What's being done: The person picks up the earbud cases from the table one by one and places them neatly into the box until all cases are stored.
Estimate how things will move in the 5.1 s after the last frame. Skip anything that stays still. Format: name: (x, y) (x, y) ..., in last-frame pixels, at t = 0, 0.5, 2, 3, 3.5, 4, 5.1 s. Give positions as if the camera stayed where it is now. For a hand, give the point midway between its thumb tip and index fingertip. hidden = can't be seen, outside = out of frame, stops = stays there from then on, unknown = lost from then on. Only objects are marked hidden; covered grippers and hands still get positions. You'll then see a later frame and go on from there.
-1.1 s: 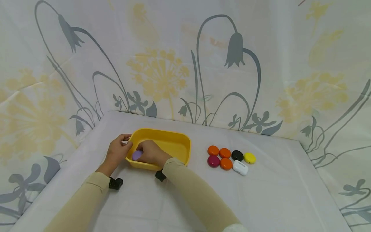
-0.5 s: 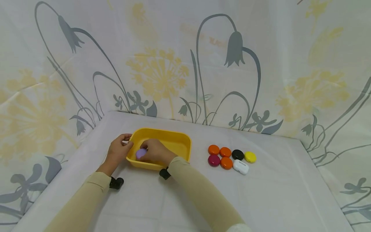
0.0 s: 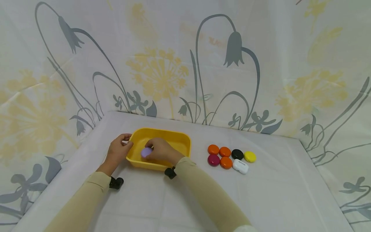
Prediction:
round purple earbud case: (146, 153) (152, 152) (169, 150) (181, 147) (189, 148) (197, 148) (223, 151)
right hand: (147, 152) (152, 152) (170, 150) (182, 147) (188, 148) (197, 148) (223, 151)

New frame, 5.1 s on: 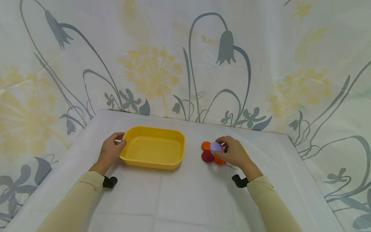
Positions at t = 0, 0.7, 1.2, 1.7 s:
round purple earbud case: (216, 148) (237, 155) (247, 160) (248, 161)
right hand: (216, 147) (237, 154) (246, 158) (247, 160)

